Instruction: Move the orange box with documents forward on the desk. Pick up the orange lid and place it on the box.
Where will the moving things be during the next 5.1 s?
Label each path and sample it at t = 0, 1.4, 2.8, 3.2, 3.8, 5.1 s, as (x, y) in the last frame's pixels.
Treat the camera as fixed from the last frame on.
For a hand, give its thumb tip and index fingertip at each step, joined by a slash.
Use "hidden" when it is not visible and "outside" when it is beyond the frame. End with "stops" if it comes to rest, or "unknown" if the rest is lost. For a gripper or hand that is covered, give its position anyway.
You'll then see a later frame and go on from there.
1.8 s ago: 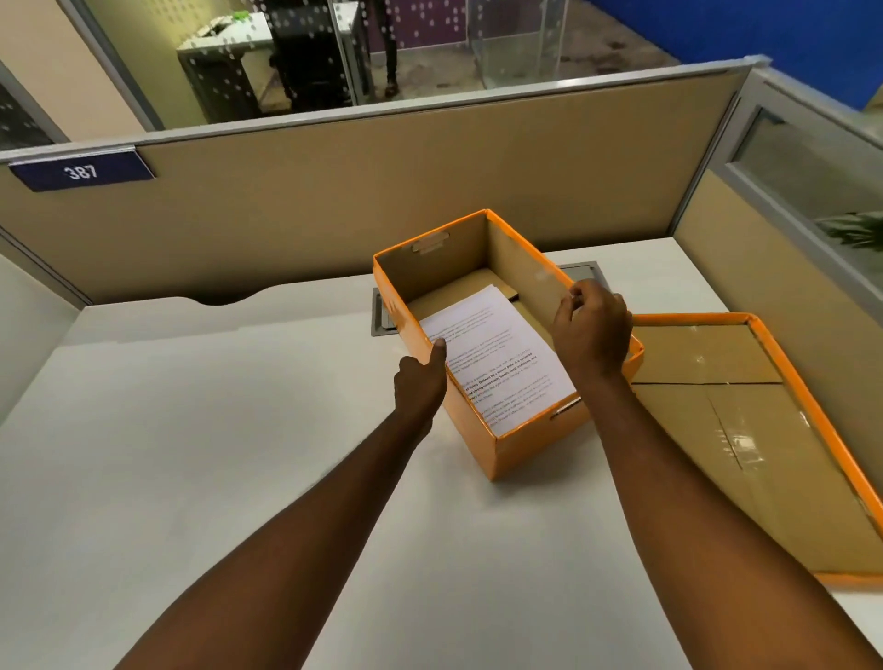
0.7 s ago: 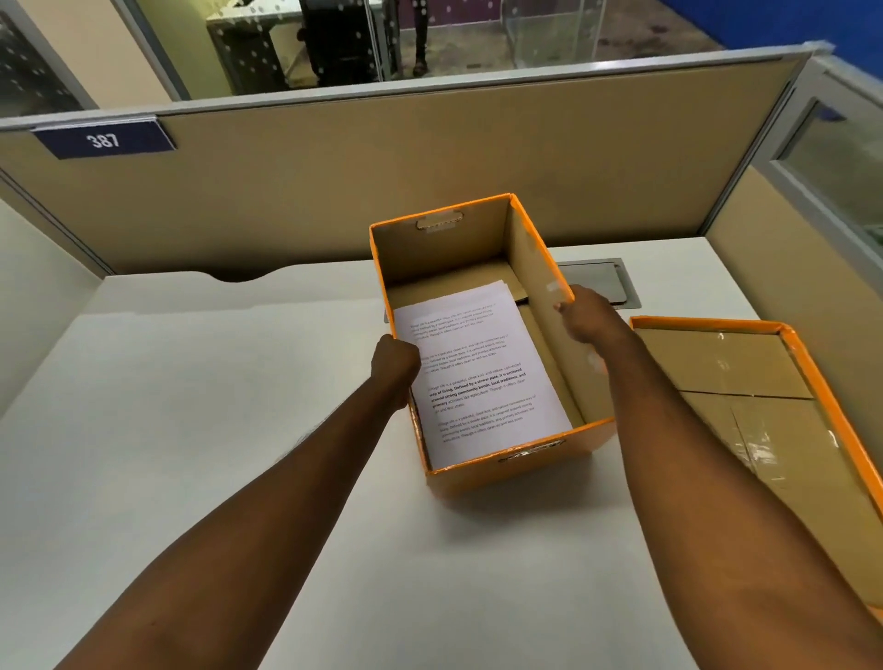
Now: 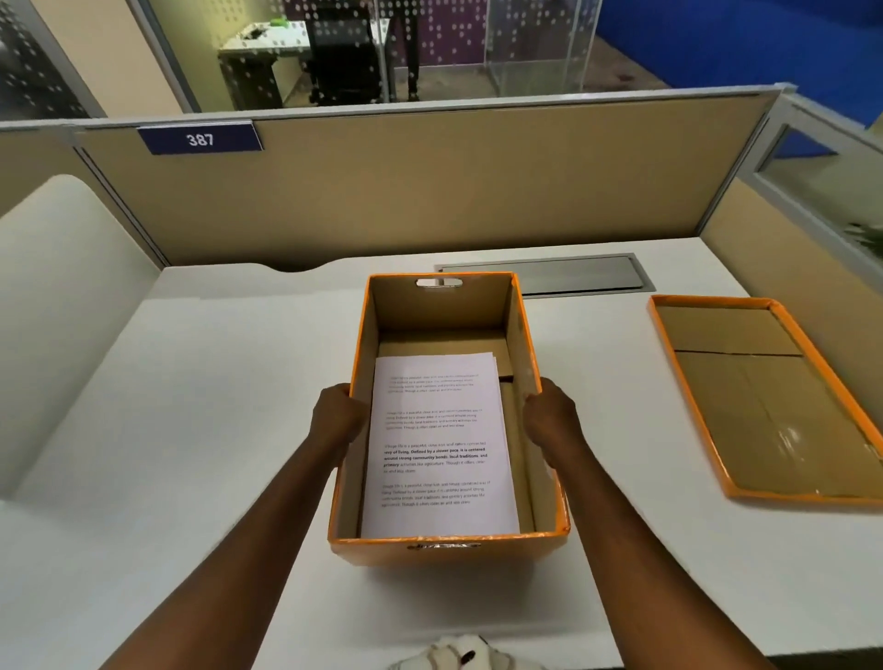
orange cardboard box: (444, 414) (438, 437) (390, 397) stops
orange box lid: (766, 394) (766, 394) (766, 394) (759, 394) (719, 401) (647, 258)
left hand: (363, 409)/(367, 407) (340, 443)/(345, 434) (726, 430)/(708, 442) (720, 403)/(710, 417) (662, 383)/(649, 396) (763, 291)/(706, 293)
right hand: (530, 398)/(534, 384) (510, 428)/(516, 426) (830, 422)/(857, 421) (856, 424)/(880, 423) (845, 441)/(844, 440) (665, 356)/(726, 327)

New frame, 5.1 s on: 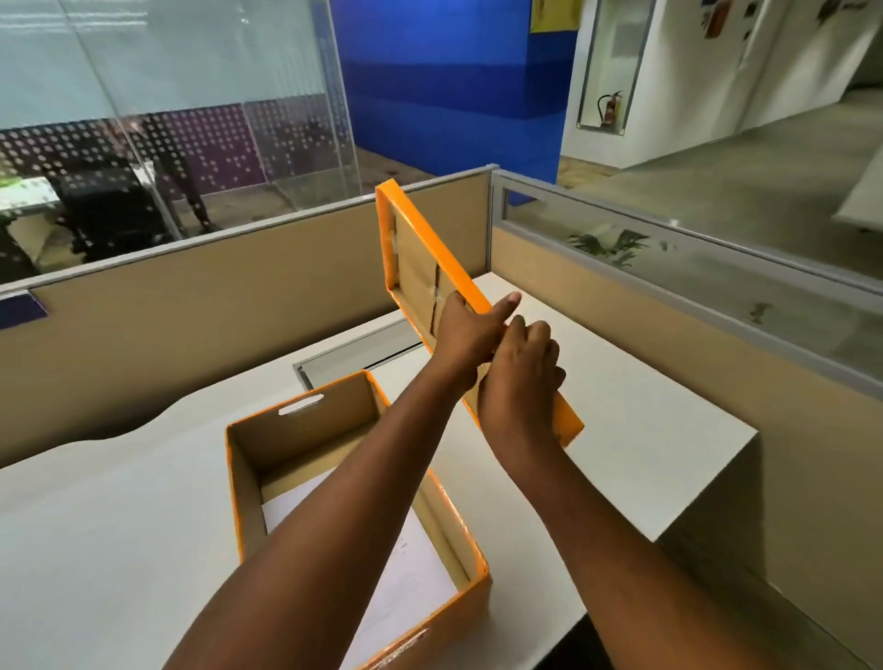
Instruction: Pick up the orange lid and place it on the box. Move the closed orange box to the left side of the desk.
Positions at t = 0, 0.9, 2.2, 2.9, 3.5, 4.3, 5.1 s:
orange box lid: (455, 297) (362, 410) (346, 495) (339, 501) (340, 504) (349, 509) (353, 512)
left hand: (521, 293)/(496, 305) (268, 426)/(267, 395) (241, 549)/(242, 539) (232, 552)/(255, 547) (237, 550)/(251, 554) (247, 481)/(216, 469) (240, 434)/(207, 425)
right hand: (493, 355)/(517, 322) (439, 384)/(452, 381) (432, 495)/(446, 492) (417, 496)/(438, 486) (415, 492)/(438, 484) (372, 437)/(388, 396) (349, 399)/(367, 370)

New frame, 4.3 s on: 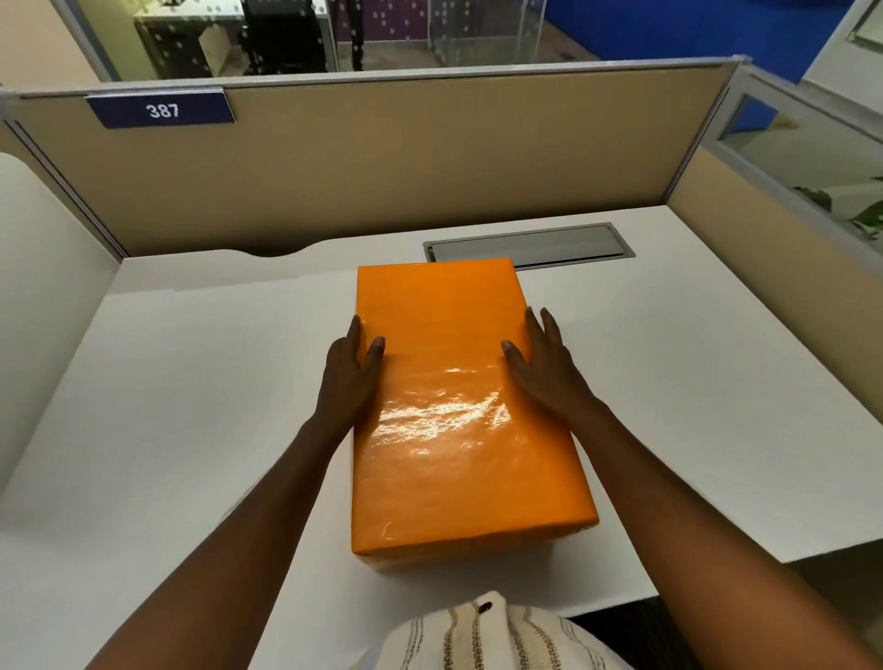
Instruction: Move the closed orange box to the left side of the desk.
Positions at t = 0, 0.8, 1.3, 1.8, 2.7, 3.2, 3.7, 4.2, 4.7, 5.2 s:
orange cardboard box: (462, 555) (462, 555) (462, 555) (462, 555) (456, 448) (434, 430) (232, 345) (147, 310) (142, 317) (131, 310)
orange box lid: (455, 398) (454, 397) (457, 399) (456, 393) (467, 385) (435, 372) (203, 285) (113, 254) (109, 263) (92, 262)
left hand: (380, 337)/(353, 315) (380, 291)/(351, 272) (386, 289)/(363, 271) (371, 284)/(350, 279) (366, 441)/(371, 421) (324, 422)/(340, 412) (71, 335)/(96, 344) outside/(5, 297) outside/(6, 310) outside
right hand: (505, 341)/(531, 306) (488, 294)/(513, 270) (485, 280)/(503, 259) (523, 266)/(532, 256) (562, 413)/(557, 390) (531, 391)/(524, 368) (311, 306)/(319, 294) (200, 269)/(218, 262) (183, 283)/(209, 275) (173, 280)/(193, 265)

